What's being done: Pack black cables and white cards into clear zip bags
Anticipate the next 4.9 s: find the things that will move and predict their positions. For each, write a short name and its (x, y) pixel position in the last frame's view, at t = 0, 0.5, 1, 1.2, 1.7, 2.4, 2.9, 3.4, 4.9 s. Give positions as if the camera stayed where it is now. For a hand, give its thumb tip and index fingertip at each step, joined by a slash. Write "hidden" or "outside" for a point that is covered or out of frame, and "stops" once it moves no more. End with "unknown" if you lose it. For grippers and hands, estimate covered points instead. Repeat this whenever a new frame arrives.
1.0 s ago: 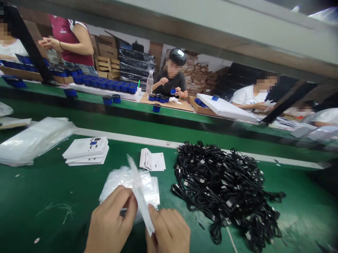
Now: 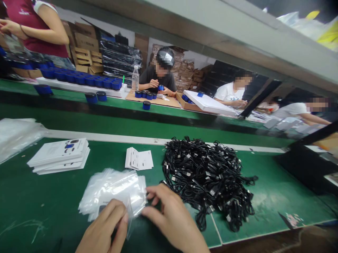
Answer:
clear zip bag: (115, 213) (119, 215) (120, 219) (120, 221) (120, 226) (118, 219) (120, 205) (122, 208) (132, 226)
folded white printed card: (108, 211) hidden hidden hidden hidden (105, 212) (116, 195) (116, 201) (134, 232)
coiled black cable: hidden (178, 186) (143, 204) (144, 208) (140, 222) (129, 221) (128, 224) (123, 209) (126, 230)
left hand: (128, 215)/(128, 222) (131, 207)/(128, 221) (129, 203)/(128, 218) (129, 204)/(128, 218) (129, 205)/(127, 219) (123, 210)/(127, 213) (123, 224)/(127, 228) (126, 232)/(132, 239) (126, 206)/(125, 220)
right hand: (144, 210)/(142, 192) (172, 179)/(171, 180) (150, 203)/(150, 193) (146, 213)/(149, 205) (141, 226)/(137, 218) (136, 220)/(126, 231) (141, 244)/(124, 210) (140, 217)/(133, 222) (144, 208)/(142, 219)

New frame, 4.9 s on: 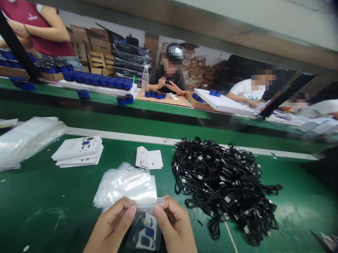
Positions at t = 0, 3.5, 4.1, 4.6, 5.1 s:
clear zip bag: hidden (114, 229) (124, 241) (134, 212) (131, 210)
left hand: (138, 205)/(137, 218) (115, 205)/(122, 202) (118, 235)/(113, 250) unknown
right hand: (156, 208)/(153, 219) (116, 234)/(113, 218) (131, 232)/(126, 245) (118, 232)/(130, 240) (132, 229)/(129, 235)

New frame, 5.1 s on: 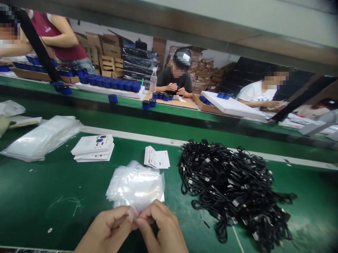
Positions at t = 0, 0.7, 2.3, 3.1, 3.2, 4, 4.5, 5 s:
clear zip bag: (142, 204) (146, 208) (118, 164) (126, 168) (133, 175) (133, 200) (131, 199) (133, 205)
folded white printed card: (156, 158) (156, 158) (155, 175) (144, 211) (135, 220) (128, 200) (128, 196) hidden
coiled black cable: hidden hidden hidden hidden hidden hidden (190, 183) (155, 205)
right hand: (142, 222)/(139, 227) (146, 218)/(144, 231) (163, 178)/(159, 187) (142, 214)/(135, 219) (147, 220)/(139, 213) (145, 215)/(148, 218) (183, 175)/(181, 177) (163, 211)/(157, 206)

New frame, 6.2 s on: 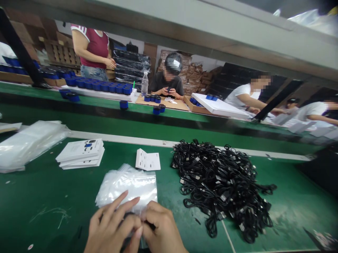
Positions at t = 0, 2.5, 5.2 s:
clear zip bag: (132, 228) (142, 227) hidden
stack of small clear zip bags: (127, 187) (127, 187) (126, 195)
left hand: (138, 226)/(138, 228) (141, 202)/(140, 216) unknown
right hand: (140, 219)/(133, 232) (152, 205)/(145, 218) (144, 203)/(145, 179)

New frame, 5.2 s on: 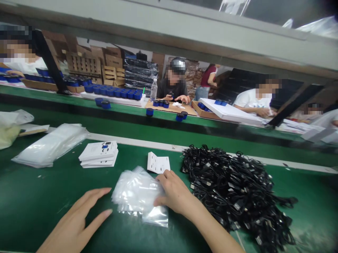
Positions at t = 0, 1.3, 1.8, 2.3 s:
stack of small clear zip bags: (140, 195) (130, 191) (127, 191) (133, 206)
right hand: (156, 205)/(156, 181) (142, 191)/(152, 178) (131, 189)/(138, 166) (128, 202)/(135, 193)

